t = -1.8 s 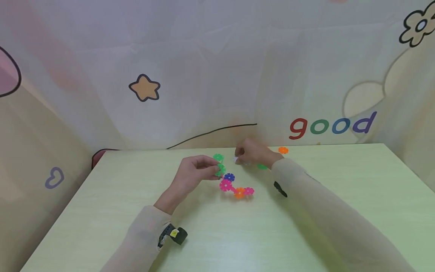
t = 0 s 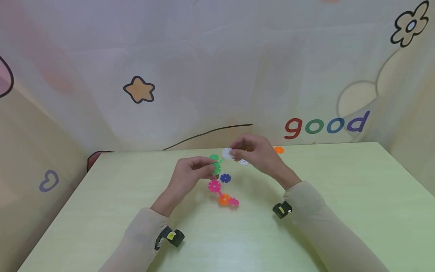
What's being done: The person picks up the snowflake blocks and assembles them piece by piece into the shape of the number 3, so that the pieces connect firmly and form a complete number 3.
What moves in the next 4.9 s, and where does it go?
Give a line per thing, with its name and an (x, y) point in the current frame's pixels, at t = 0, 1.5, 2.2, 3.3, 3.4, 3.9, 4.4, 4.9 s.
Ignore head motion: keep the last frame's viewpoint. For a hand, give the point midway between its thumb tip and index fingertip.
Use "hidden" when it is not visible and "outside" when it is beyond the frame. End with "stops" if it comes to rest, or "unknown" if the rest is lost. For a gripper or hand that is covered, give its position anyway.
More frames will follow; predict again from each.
multicolored snowflake block chain: (215, 186) (221, 185) (223, 187) (222, 185) (222, 185) (222, 188) (223, 191) (225, 194)
white snowflake block: (228, 153) (221, 153) (215, 159) (215, 158) (214, 158) (216, 159) stops
white snowflake block: (244, 162) hidden hidden (243, 162) (244, 162) (237, 152) (228, 151) (226, 154)
right hand: (232, 151) (226, 151) (221, 156) (243, 161) (243, 160) (236, 152) (231, 150) (231, 153)

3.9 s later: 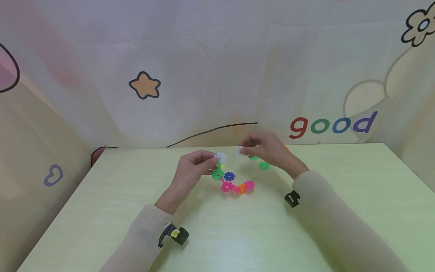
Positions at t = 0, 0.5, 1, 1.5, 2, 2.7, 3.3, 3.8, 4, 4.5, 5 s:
multicolored snowflake block chain: (226, 187) (228, 189) (229, 193) (229, 194) (227, 197) (230, 196) (243, 186) (242, 192) stops
white snowflake block: (220, 157) (221, 158) (222, 159) (220, 159) (220, 161) (221, 163) (222, 172) (222, 174) (221, 174) (222, 171) (222, 170)
white snowflake block: (241, 150) (233, 149) (231, 152) (229, 153) (226, 156) (227, 156) (224, 162) stops
left hand: (220, 157) (221, 157) (221, 157) (221, 158) (221, 159) (222, 160) (223, 166) stops
right hand: (241, 150) (236, 149) (236, 151) (235, 152) (232, 155) (231, 156) (226, 157) (247, 147) (249, 150) (251, 156) (252, 156)

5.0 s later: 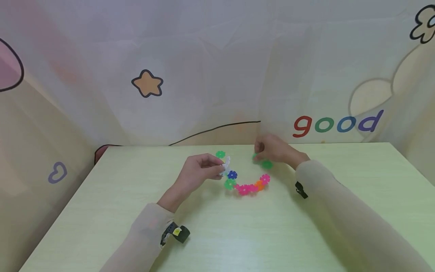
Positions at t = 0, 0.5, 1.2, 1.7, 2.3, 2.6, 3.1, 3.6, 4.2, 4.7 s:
multicolored snowflake block chain: (244, 190) (244, 193) (239, 196) (237, 197) (244, 187) (252, 189) (248, 189) stops
green snowflake block: (256, 157) (242, 148) (238, 152) (235, 153) (233, 153) (230, 158) stops
pink snowflake block: (276, 156) (276, 156) (276, 156) (276, 156) (276, 156) (276, 156) (276, 156) (276, 156) (276, 154) (268, 148)
right hand: (254, 155) (245, 147) (241, 150) (238, 153) (236, 150) (232, 154) (251, 143) (272, 146) (274, 153) (267, 147)

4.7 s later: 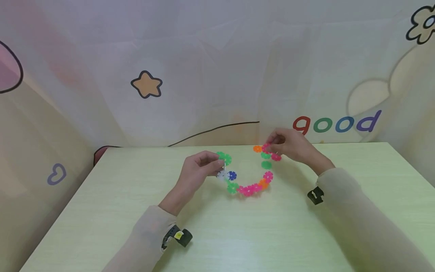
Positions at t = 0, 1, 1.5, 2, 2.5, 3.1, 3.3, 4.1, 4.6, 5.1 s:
multicolored snowflake block chain: (248, 191) (250, 203) (253, 205) (254, 203) (249, 200) (245, 200) stops
pink snowflake block: (267, 148) (237, 155) (236, 157) stops
pink snowflake block: (276, 157) (276, 157) (276, 157) (276, 157) (276, 157) (276, 157) (276, 156) (253, 148) (243, 152) (243, 154)
right hand: (266, 147) (241, 156) (239, 156) (238, 157) (244, 149) (271, 152) (273, 155) (255, 146) (246, 149) (246, 150)

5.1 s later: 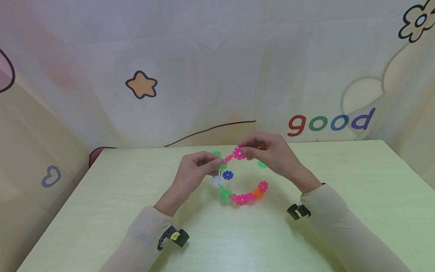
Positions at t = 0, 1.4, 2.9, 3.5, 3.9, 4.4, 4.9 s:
multicolored snowflake block chain: (241, 199) (239, 205) (236, 200) (230, 194) (216, 194) (204, 195) (199, 201)
white snowflake block: (217, 181) (216, 183) (214, 178) (214, 169) (207, 166) (201, 165) (200, 168)
white snowflake block: (220, 172) (219, 174) (217, 170) (218, 161) (214, 159) (209, 159) (207, 163)
green snowflake block: (222, 165) (223, 167) (221, 163) (222, 153) (220, 152) (215, 152) (215, 156)
pink snowflake block: (239, 153) (239, 155) (236, 154) (240, 148) (237, 152) (233, 156) (231, 162)
left hand: (224, 160) (226, 161) (222, 156) (219, 156) (216, 153) (211, 153) (210, 156)
right hand: (242, 149) (240, 150) (238, 150) (242, 143) (240, 149) (235, 141) (223, 148)

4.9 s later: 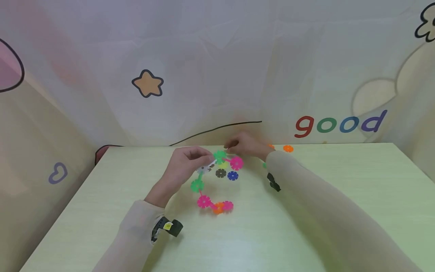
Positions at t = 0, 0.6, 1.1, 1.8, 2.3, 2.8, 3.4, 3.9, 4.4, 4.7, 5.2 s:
multicolored snowflake block chain: (204, 202) (206, 202) (209, 203) (204, 209) (201, 209) (197, 208) (196, 211) (197, 207) (199, 204) stops
white snowflake block: (205, 168) (205, 170) (209, 172) (212, 177) (211, 177) (210, 176) (210, 178) (208, 173) stops
white snowflake block: (212, 163) (214, 165) (217, 166) (222, 172) (220, 174) (219, 172) (219, 175) (216, 168) stops
green snowflake block: (220, 156) (222, 158) (224, 160) (231, 168) (230, 170) (228, 169) (229, 174) (225, 165) stops
pink snowflake block: (228, 160) (230, 162) (232, 163) (239, 175) (238, 177) (235, 177) (236, 181) (233, 172) (233, 169) stops
pink snowflake block: (237, 163) (239, 164) (241, 166) (247, 180) (245, 183) (242, 183) (243, 188) (240, 178) (240, 172) stops
green snowflake block: hidden (225, 153) (225, 142) (230, 155) (230, 158) (228, 157) (231, 162) (224, 154) stops
left hand: (215, 156) (217, 157) (220, 158) (227, 165) (227, 166) (226, 165) (228, 168) (224, 161) stops
right hand: (228, 148) (228, 153) (229, 141) (233, 149) (232, 152) (230, 153) (235, 157) (227, 157) stops

